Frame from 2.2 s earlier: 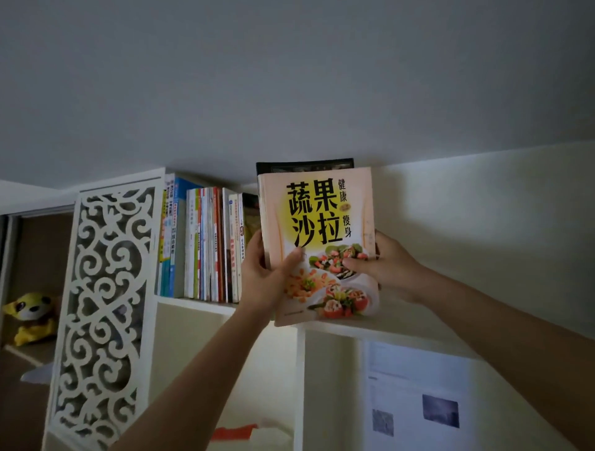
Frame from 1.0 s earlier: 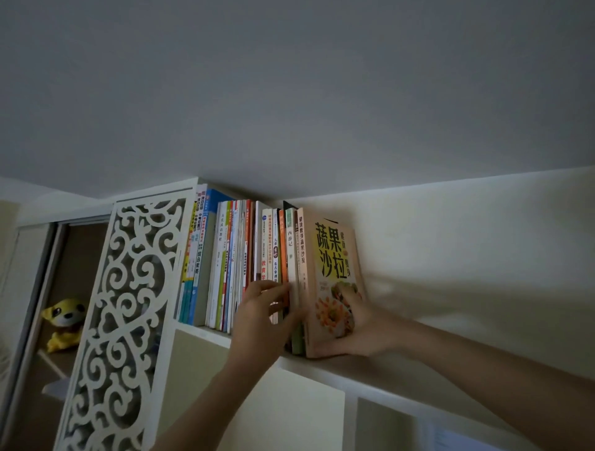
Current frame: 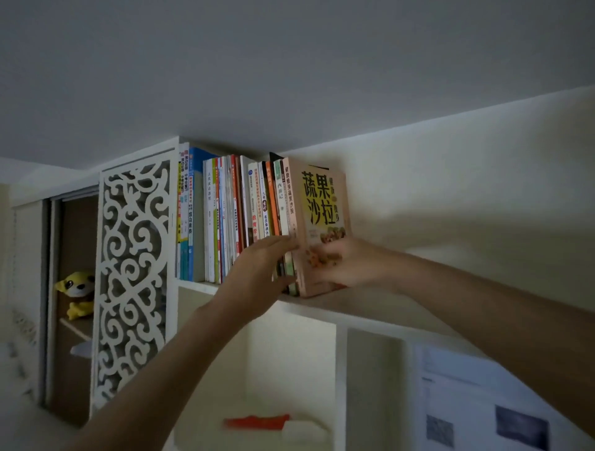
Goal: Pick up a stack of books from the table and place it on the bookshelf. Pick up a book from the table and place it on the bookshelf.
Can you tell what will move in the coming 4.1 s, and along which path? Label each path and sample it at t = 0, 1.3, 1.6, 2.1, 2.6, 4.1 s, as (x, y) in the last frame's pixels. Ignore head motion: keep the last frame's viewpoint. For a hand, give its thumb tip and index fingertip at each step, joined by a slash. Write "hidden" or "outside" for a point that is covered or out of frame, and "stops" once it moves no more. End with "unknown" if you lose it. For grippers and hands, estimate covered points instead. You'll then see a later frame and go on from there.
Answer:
left hand: (292, 279)/(300, 241) outside outside outside outside unknown

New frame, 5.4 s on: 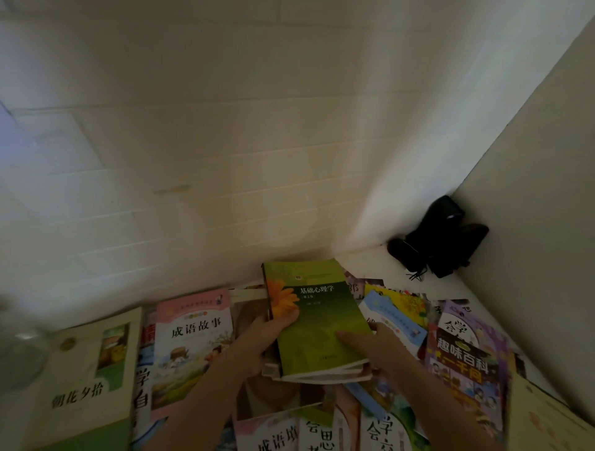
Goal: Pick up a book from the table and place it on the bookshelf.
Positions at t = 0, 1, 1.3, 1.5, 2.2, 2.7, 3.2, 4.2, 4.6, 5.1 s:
stack of books with green flower cover: (314, 318) (328, 332) (309, 319) (309, 335) (267, 305) hidden hidden hidden hidden hidden
left hand: (302, 312)/(297, 307) (310, 341)/(285, 315) (272, 332)/(252, 289) (280, 360)/(261, 308) (234, 338)/(198, 268) unknown
right hand: (335, 330)/(351, 329) (339, 353)/(339, 332) (317, 341)/(336, 295) (309, 347)/(325, 310) (286, 335)/(308, 292) unknown

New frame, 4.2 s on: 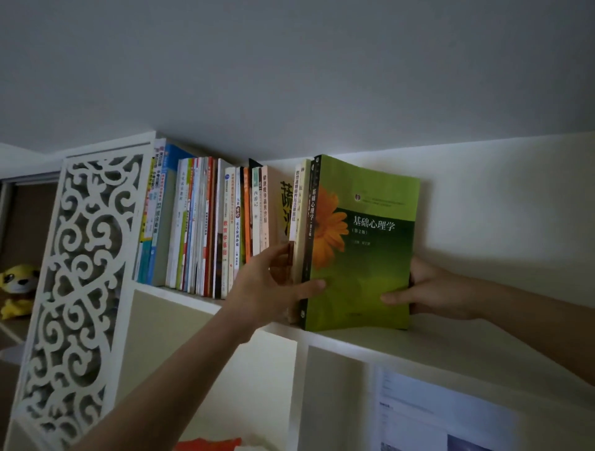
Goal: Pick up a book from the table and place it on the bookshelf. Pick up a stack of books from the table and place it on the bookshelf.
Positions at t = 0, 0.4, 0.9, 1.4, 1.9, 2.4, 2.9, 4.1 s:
stack of books with green flower cover: (358, 246) (330, 247) (325, 249) (326, 248) (374, 296) hidden hidden hidden
left hand: (326, 285)/(309, 253) (314, 289)/(285, 239) (285, 299)/(290, 234) (284, 304)/(293, 238) outside outside outside unknown
right hand: (381, 303)/(366, 264) (352, 299)/(362, 241) (294, 316)/(320, 227) (294, 313)/(321, 224) outside outside unknown

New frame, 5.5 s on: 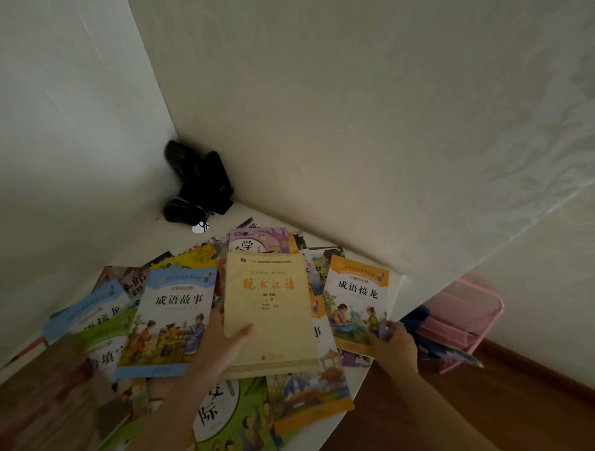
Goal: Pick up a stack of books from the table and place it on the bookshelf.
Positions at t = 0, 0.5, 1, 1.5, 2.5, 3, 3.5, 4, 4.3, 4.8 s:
pale yellow textbook with orange title: (270, 313) (286, 337) (314, 349) (252, 352) (77, 401) stops
stack of books with orange idiom storybook cover: (311, 386) (311, 386) (309, 375) (306, 365) (273, 391) (330, 335) (267, 281) (250, 245) (172, 312) (184, 326)
left hand: (257, 322)/(232, 301) (269, 344)/(241, 325) (284, 365)/(254, 336) (215, 357)/(203, 337) (227, 314)/(220, 306) (263, 296)/(220, 269) (247, 271)/(227, 275) (234, 247)/(225, 236) (165, 292)/(151, 300) (177, 307)/(160, 303)
right hand: (365, 333)/(385, 325) (324, 317)/(326, 325) (316, 341)/(334, 340) (322, 328)/(320, 353) (290, 320)/(306, 329) (328, 299)/(338, 294) (282, 265)/(289, 265) (274, 238)/(278, 229) (197, 282)/(214, 288) (203, 304)/(236, 286)

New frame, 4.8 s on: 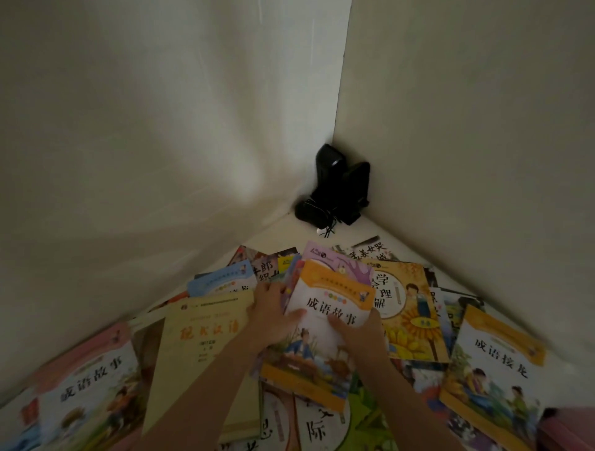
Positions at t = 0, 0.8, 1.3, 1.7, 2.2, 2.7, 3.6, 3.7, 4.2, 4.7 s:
pale yellow textbook with orange title: (205, 364) (205, 364) (214, 332) (222, 303) (233, 264) (251, 283) hidden hidden hidden hidden
stack of books with orange idiom storybook cover: (318, 333) (310, 287) (207, 368) (222, 368) (239, 358) (249, 359) hidden hidden hidden hidden
left hand: (306, 308)/(288, 298) (293, 300)/(278, 280) (194, 371)/(152, 340) (211, 367)/(192, 357) (219, 374)/(188, 339) (219, 376)/(175, 323) unknown
right hand: (328, 313)/(356, 304) (327, 296)/(337, 279) (216, 368)/(244, 358) (228, 379)/(246, 375) (251, 379)/(266, 340) (252, 374)/(275, 320) unknown

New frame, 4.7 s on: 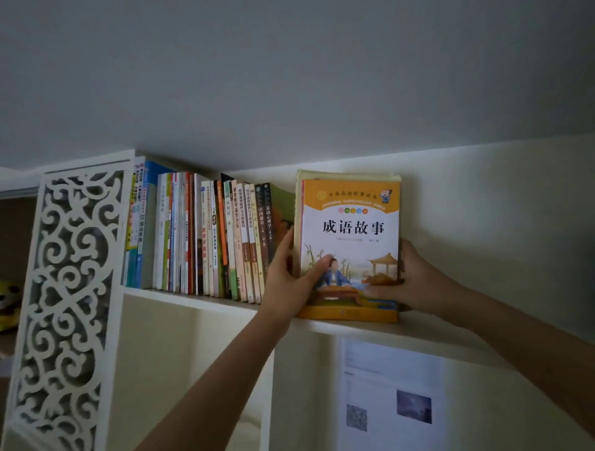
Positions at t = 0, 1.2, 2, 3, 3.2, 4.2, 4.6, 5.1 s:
pale yellow textbook with orange title: (349, 177) (284, 238) (286, 237) (286, 237) (286, 237) hidden hidden hidden
stack of books with orange idiom storybook cover: (350, 249) (316, 253) (319, 252) (317, 250) (320, 252) hidden hidden hidden
left hand: (329, 262)/(305, 228) (304, 302)/(285, 235) (273, 226)/(275, 204) (305, 298)/(296, 239) (314, 292)/(318, 259) outside outside outside
right hand: (365, 291)/(378, 242) (298, 291)/(314, 231) (301, 296)/(308, 258) (301, 306)/(315, 232) (305, 305)/(303, 270) outside outside outside

